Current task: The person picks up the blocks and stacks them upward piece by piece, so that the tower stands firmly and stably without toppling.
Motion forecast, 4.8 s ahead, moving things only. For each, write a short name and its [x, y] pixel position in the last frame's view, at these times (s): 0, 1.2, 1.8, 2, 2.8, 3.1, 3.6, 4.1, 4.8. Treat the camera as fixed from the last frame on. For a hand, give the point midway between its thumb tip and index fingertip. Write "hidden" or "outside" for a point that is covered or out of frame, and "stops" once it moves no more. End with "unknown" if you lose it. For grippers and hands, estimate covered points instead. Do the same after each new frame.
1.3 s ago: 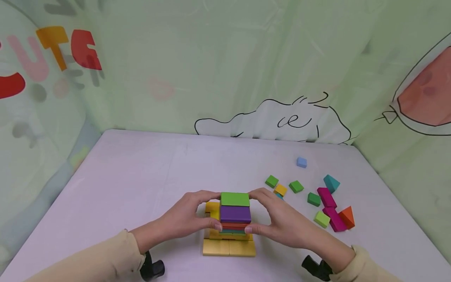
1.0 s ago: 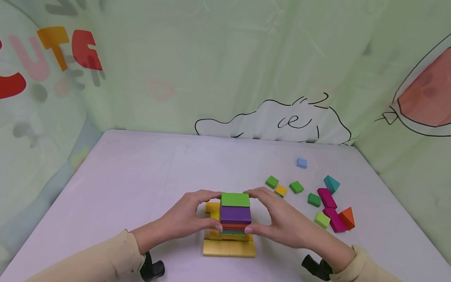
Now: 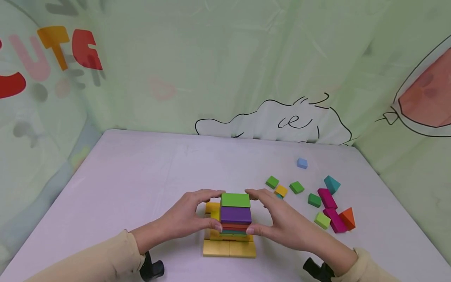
left hand: [235, 208] [242, 216] [236, 205] [238, 206] [229, 224] stops
right hand: [254, 209] [266, 205] [258, 206] [255, 205] [264, 198] [266, 198] [290, 181] [328, 179] [338, 221]

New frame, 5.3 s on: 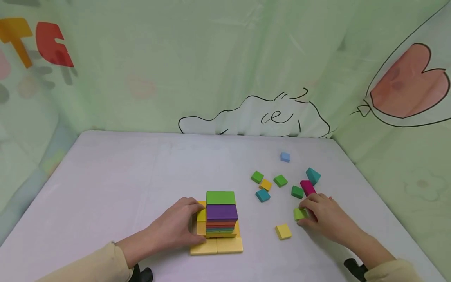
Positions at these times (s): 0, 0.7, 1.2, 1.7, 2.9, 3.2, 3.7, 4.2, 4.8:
light green square block: [300, 214] [296, 220] [285, 201] [221, 190] [215, 195] stops
teal square block: [263, 195] [263, 195] [263, 195] hidden hidden hidden [263, 196] [262, 202] [241, 187]
right hand: [309, 218] [307, 225] [296, 206] [237, 191] [230, 195] [237, 187] [274, 196] [273, 205] [256, 190]

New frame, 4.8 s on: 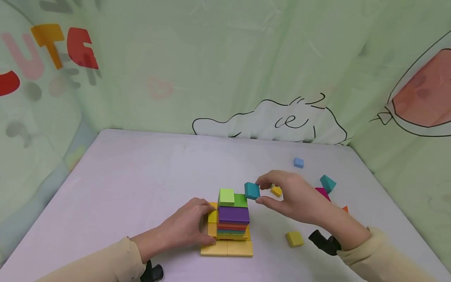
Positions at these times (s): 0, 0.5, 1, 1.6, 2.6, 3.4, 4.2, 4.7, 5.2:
teal square block: [252, 190] [243, 197] stops
pale yellow square block: [295, 239] [295, 239] [295, 239] [295, 239] [296, 239] [287, 237] [231, 211] [228, 211] [227, 210]
right hand: [268, 194] [259, 199] [257, 199] [257, 199] [303, 241] [301, 240] [248, 217] [244, 216] [236, 205]

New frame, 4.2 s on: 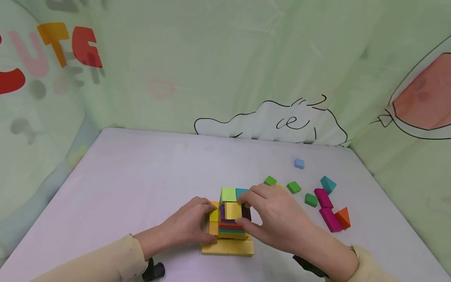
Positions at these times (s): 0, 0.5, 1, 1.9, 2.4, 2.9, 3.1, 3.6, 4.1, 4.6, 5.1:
golden yellow square block: [280, 186] [280, 186] [280, 186] [280, 186] [280, 186] [280, 186] [280, 186] [280, 186] [275, 195] [275, 198] [253, 213]
right hand: [249, 216] [246, 215] [238, 204] [238, 205] [232, 204] [232, 203] [232, 203] [285, 169] [286, 199] [287, 202] [268, 217]

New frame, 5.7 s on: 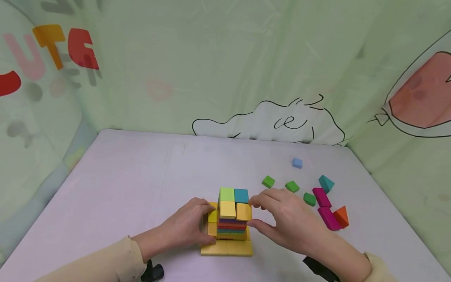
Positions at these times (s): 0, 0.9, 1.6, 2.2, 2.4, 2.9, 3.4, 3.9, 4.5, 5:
green square block: [268, 182] [268, 182] [268, 182] [268, 182] [268, 182] [266, 191] [266, 181] [232, 190] [228, 193] [227, 192]
right hand: [259, 216] [247, 204] [247, 204] [270, 176] [280, 182] [272, 193] [277, 184] [245, 191] [242, 194] [258, 175]

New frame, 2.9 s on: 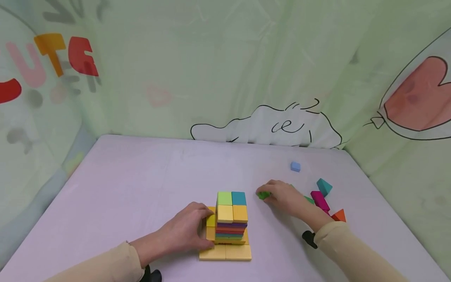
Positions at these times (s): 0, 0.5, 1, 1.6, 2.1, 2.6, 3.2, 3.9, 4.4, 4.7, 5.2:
green square block: [264, 194] [263, 184] [229, 193] [225, 196] stops
green square block: [289, 189] [289, 189] [289, 189] [289, 189] [289, 189] [289, 189] [280, 198] [246, 191] [241, 196] stops
right hand: [271, 196] [275, 187] [243, 194] [239, 198] [256, 178] [301, 190] [293, 201] [261, 194] [255, 198] stops

